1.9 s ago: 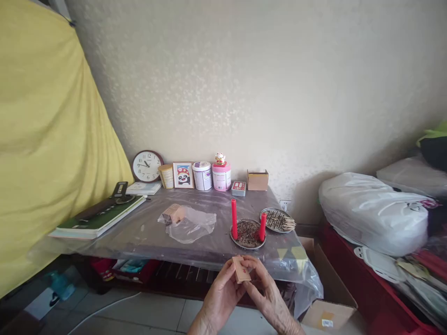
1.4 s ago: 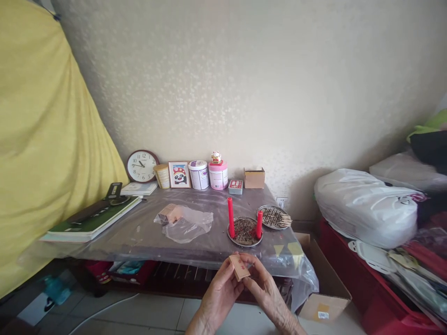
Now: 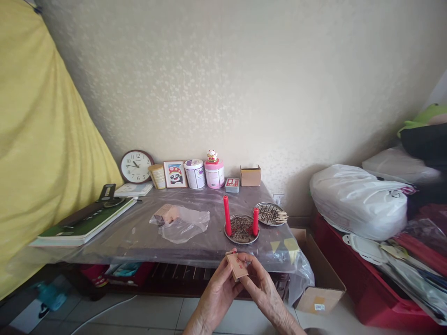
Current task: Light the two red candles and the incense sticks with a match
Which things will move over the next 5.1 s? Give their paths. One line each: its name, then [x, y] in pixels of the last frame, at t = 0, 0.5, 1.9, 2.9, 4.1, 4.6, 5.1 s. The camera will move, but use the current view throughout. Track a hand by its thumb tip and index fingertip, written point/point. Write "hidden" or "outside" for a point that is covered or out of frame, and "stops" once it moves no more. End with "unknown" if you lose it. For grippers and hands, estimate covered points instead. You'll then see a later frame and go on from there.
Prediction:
small brown matchbox: [237, 267] [239, 276] [240, 282] [237, 287] [232, 282] [233, 282] [233, 278]
left hand: [229, 263]/[236, 251] [232, 266]/[242, 258] [235, 271]/[246, 264] [239, 272]/[249, 275] [234, 272]/[243, 268] [235, 272]/[244, 270] [232, 270]/[236, 257]
right hand: [240, 275]/[237, 259] [250, 261]/[245, 264] [249, 264]/[250, 267] [246, 273]/[241, 277] [258, 269]/[248, 273] stops

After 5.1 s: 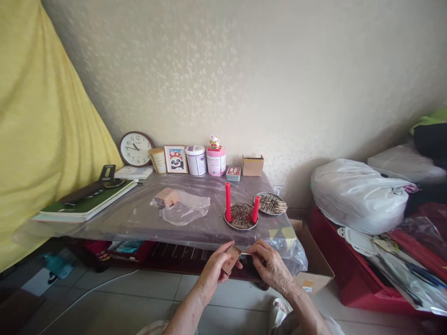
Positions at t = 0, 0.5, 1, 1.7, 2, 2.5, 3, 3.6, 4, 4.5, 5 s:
left hand: [230, 253]/[234, 242] [230, 250]/[231, 238] [230, 248]/[228, 237] [228, 247]/[226, 238] [229, 250]/[229, 239] [230, 251]/[231, 243] [231, 252]/[232, 251] stops
right hand: [257, 256]/[248, 256] [245, 253]/[248, 254] [243, 250]/[245, 249] [233, 266]/[234, 252] [234, 267]/[235, 245] [235, 268]/[238, 243] [236, 267]/[238, 246] [236, 267]/[237, 247] [236, 266]/[237, 247] stops

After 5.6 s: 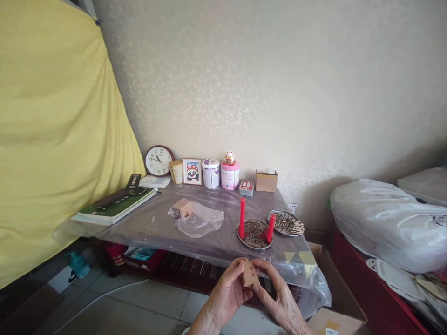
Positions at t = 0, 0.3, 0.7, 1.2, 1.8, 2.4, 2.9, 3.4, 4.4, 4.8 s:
small brown matchbox: [250, 274] [250, 270] [253, 265] [254, 265] [254, 266] [252, 265] [252, 265] [249, 261] stops
left hand: [241, 263]/[245, 262] [242, 262]/[248, 259] [249, 270]/[251, 255] [251, 272]/[251, 258] [254, 273]/[254, 259] [254, 273]/[252, 259] [254, 273]/[252, 259] [247, 265]/[249, 257] stops
right hand: [255, 284]/[253, 265] [254, 279]/[254, 262] [257, 272]/[256, 260] [258, 272]/[257, 259] [258, 273]/[258, 260] [258, 273]/[257, 260] [258, 274]/[257, 259] [270, 260]/[266, 256] [275, 256]/[271, 254] [278, 254]/[273, 255]

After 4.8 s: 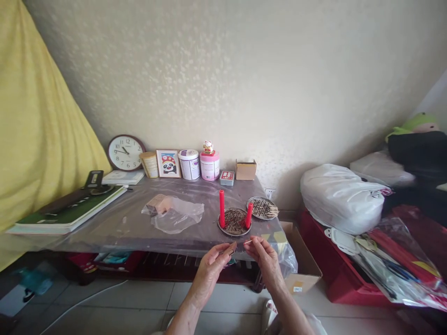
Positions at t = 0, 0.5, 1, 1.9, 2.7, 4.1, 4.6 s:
small brown matchbox: [229, 249] [231, 250] [231, 250] [232, 250] [228, 247] [222, 244] [221, 242]
wooden matchstick: [247, 242] [242, 245] [241, 247] [241, 246] [236, 243] [227, 240] [228, 240]
left hand: [228, 254]/[231, 245] [229, 253]/[232, 247] [231, 254]/[232, 249] [231, 254]/[233, 249] [226, 250]/[229, 246] [217, 245]/[221, 241] [220, 247]/[222, 241]
right hand: [255, 239]/[251, 239] [247, 247]/[245, 243] [246, 248]/[243, 244] [246, 248]/[243, 245] [243, 246]/[240, 242] [235, 247]/[230, 243] [234, 248]/[228, 243]

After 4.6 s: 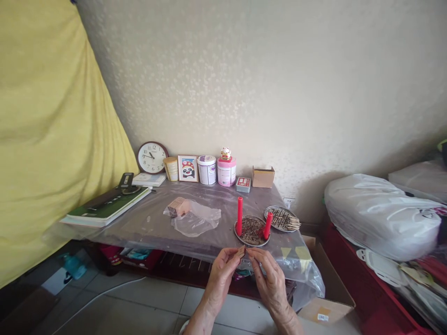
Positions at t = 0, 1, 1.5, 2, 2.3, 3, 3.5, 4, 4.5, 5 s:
wooden matchstick: [246, 250] [247, 249] [259, 244] [248, 248] [249, 248] [270, 241] [275, 241] [270, 239] [263, 230] [258, 218]
left hand: [238, 257]/[240, 251] [237, 256]/[239, 253] [234, 255]/[238, 252] [236, 256]/[240, 252] [236, 256]/[239, 252] [229, 252]/[233, 249] [229, 252]/[233, 249] [228, 252]/[233, 248] stops
right hand: [253, 260]/[247, 254] [255, 258]/[250, 256] [265, 250]/[262, 247] [256, 260]/[252, 257] [257, 256]/[251, 257] [278, 246]/[276, 248] [284, 243]/[280, 246] [281, 242]/[277, 244] [274, 232]/[273, 232] [266, 222]/[268, 223]

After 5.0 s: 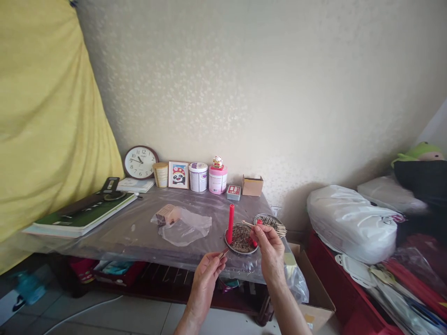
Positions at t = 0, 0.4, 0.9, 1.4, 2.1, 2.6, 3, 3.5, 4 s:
wooden matchstick: [249, 224] [243, 214] [239, 206] stops
right hand: [256, 228]/[257, 228] [250, 217]/[251, 219] [246, 209]/[246, 212] [244, 208]/[245, 210] stops

